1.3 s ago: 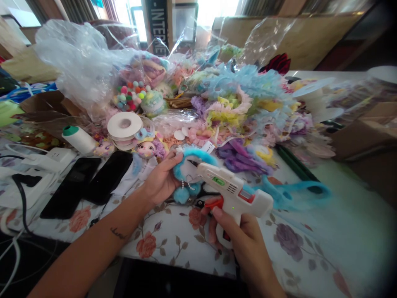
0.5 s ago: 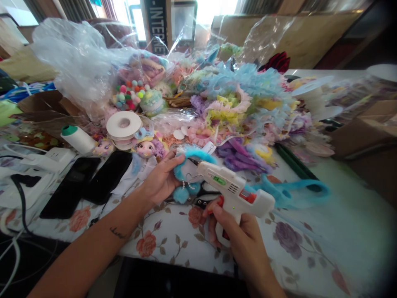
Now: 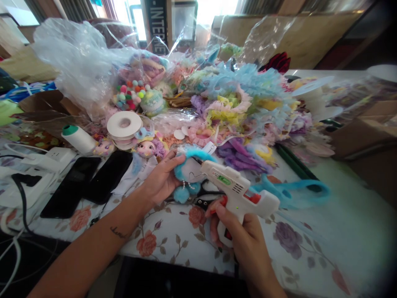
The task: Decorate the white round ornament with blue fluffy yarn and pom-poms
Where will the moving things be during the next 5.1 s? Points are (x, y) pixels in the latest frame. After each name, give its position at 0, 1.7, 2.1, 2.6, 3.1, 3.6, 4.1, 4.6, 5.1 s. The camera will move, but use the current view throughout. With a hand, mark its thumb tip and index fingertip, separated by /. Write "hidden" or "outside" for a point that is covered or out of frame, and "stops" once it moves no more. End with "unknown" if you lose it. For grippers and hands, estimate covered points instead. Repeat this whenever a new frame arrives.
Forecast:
white round ornament with blue trim and pom-poms: (190, 170) (190, 169) (196, 173) (202, 173) (208, 173) (210, 173) (207, 172) (209, 171) (211, 170)
white hot glue gun: (239, 191) outside outside stops
left hand: (186, 155)/(184, 153) (183, 155)/(183, 153) (187, 157)/(183, 154) (186, 151)/(200, 158) (191, 159)/(192, 158) (194, 166)/(193, 162) (187, 155)/(188, 155) (193, 164)/(197, 164) (194, 166)/(192, 156)
right hand: (215, 200)/(210, 217) (365, 201)/(377, 208) (265, 177)/(269, 155) (206, 173)/(208, 164) (214, 170)/(214, 165) (213, 172)/(218, 167) (212, 170)/(218, 167) (213, 170)/(221, 167) (214, 168)/(222, 167)

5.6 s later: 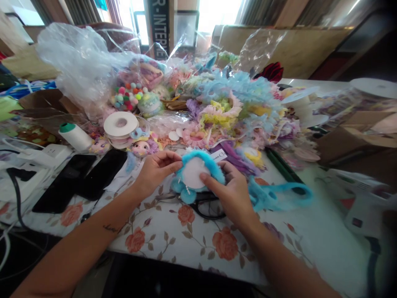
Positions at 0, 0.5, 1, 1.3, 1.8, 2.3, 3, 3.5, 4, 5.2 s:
white round ornament with blue trim and pom-poms: (196, 173) (193, 174) (192, 175) (193, 175) (193, 178) (196, 177) (207, 164) (196, 171) stops
left hand: (183, 164)/(180, 160) (181, 159)/(180, 159) (183, 165)/(181, 163) (178, 157)/(180, 156) (183, 165)/(188, 160) (181, 162)/(188, 158) (165, 143)/(160, 163) (178, 155)/(173, 158) (184, 161)/(181, 159) (183, 164)/(181, 159)
right hand: (199, 172)/(209, 169) (196, 174)/(207, 171) (196, 176)/(207, 173) (197, 176)/(206, 173) (197, 175)/(205, 173) (200, 173)/(206, 170) (212, 161)/(217, 162) (200, 169)/(208, 166) (198, 170)/(206, 166) (198, 174)/(209, 169)

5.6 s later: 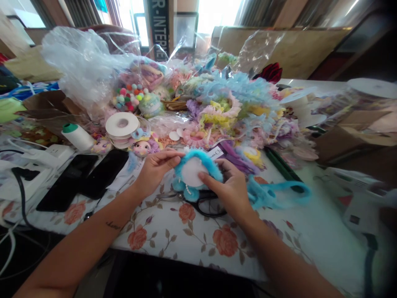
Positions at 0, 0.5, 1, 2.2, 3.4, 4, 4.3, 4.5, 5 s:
white round ornament with blue trim and pom-poms: (195, 171) (194, 175) (194, 175) (200, 167) (199, 168) (194, 173) (194, 172) (192, 169) (200, 163)
left hand: (182, 159)/(185, 155) (183, 164)/(182, 161) (184, 166)/(180, 162) (186, 167)/(185, 154) (189, 173)/(186, 156) (183, 162)/(180, 164) (182, 164)/(180, 157) (183, 167)/(182, 162) (189, 179)/(189, 147)
right hand: (198, 172)/(208, 168) (197, 175)/(207, 171) (197, 177)/(207, 172) (204, 168)/(213, 166) (202, 168)/(211, 165) (197, 173)/(204, 168) (196, 173)/(203, 167) (194, 177)/(203, 165) (202, 177)/(215, 159)

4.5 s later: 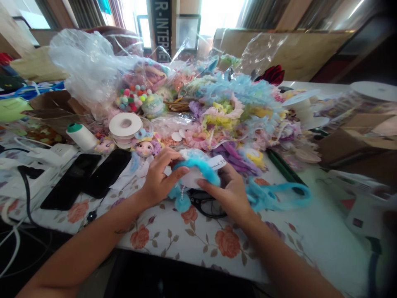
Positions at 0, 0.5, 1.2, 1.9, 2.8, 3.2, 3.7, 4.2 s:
white round ornament with blue trim and pom-poms: (195, 170) (203, 164) (196, 169) (189, 163) (189, 164) (189, 166) (193, 168) (193, 165)
blue fluffy yarn strand: (272, 197) (272, 197) (272, 197) (271, 196) (264, 196) stops
left hand: (187, 167)/(185, 163) (192, 180)/(192, 148) (193, 180)/(192, 150) (188, 170)/(182, 146) (181, 167)/(184, 146) (194, 173)/(186, 147) (195, 183)/(192, 151) (190, 173)/(191, 149)
right hand: (197, 178)/(206, 166) (205, 178)/(218, 161) (204, 179)/(208, 153) (215, 169)/(212, 165) (189, 185)/(190, 178) (192, 192)/(187, 190) (196, 189)/(193, 190) (195, 191)/(191, 191)

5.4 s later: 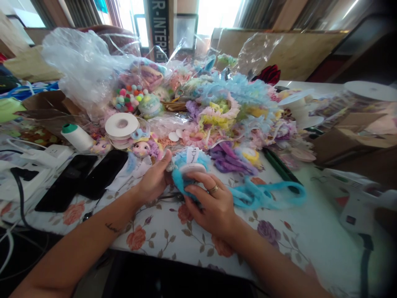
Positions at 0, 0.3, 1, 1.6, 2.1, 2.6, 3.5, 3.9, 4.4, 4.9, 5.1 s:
white round ornament with blue trim and pom-poms: (189, 167) (192, 166) (191, 166) (189, 166) (191, 167) (181, 164) (181, 165) (180, 159) (181, 159) stops
blue fluffy yarn strand: (257, 195) (257, 195) (256, 195) (257, 195) (256, 195) (253, 196) (255, 197) (253, 196) (253, 196) (256, 196) (250, 187)
right hand: (189, 192)/(186, 191) (190, 191)/(187, 190) (197, 187)/(192, 181) (192, 184)/(189, 186) (190, 190)/(185, 188) (189, 185)/(184, 185) (187, 190)/(179, 188) (180, 193)/(173, 185) (178, 201)/(175, 197) (191, 182)/(185, 180) (216, 167)/(213, 168)

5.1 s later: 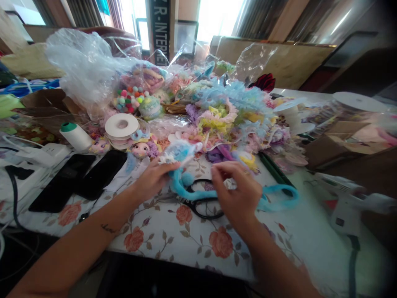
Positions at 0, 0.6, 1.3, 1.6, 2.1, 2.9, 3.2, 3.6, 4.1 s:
white round ornament with blue trim and pom-poms: (180, 157) (159, 137) (165, 143) (164, 142) (166, 144) (165, 142) (172, 149) (181, 157) (174, 152)
black-handled scissors: (202, 200) (196, 201) (209, 194) (210, 195) (209, 195) (220, 197) (184, 219) (187, 222) (187, 222)
blue fluffy yarn strand: (264, 198) (264, 198) (264, 198) (264, 198) (264, 198) (264, 198) (264, 198) (264, 198) (248, 196)
left hand: (179, 161)/(180, 160) (160, 142)/(157, 147) (166, 153)/(165, 135) (167, 152)/(163, 131) (167, 155)/(166, 133) (166, 152)/(162, 134) unknown
right hand: (214, 169)/(212, 170) (206, 205)/(204, 200) (220, 203)/(211, 212) (220, 202)/(218, 211) (217, 204)/(215, 210) (219, 219)/(228, 214) (191, 219)/(193, 213) (188, 182)/(187, 171) (185, 195)/(178, 191)

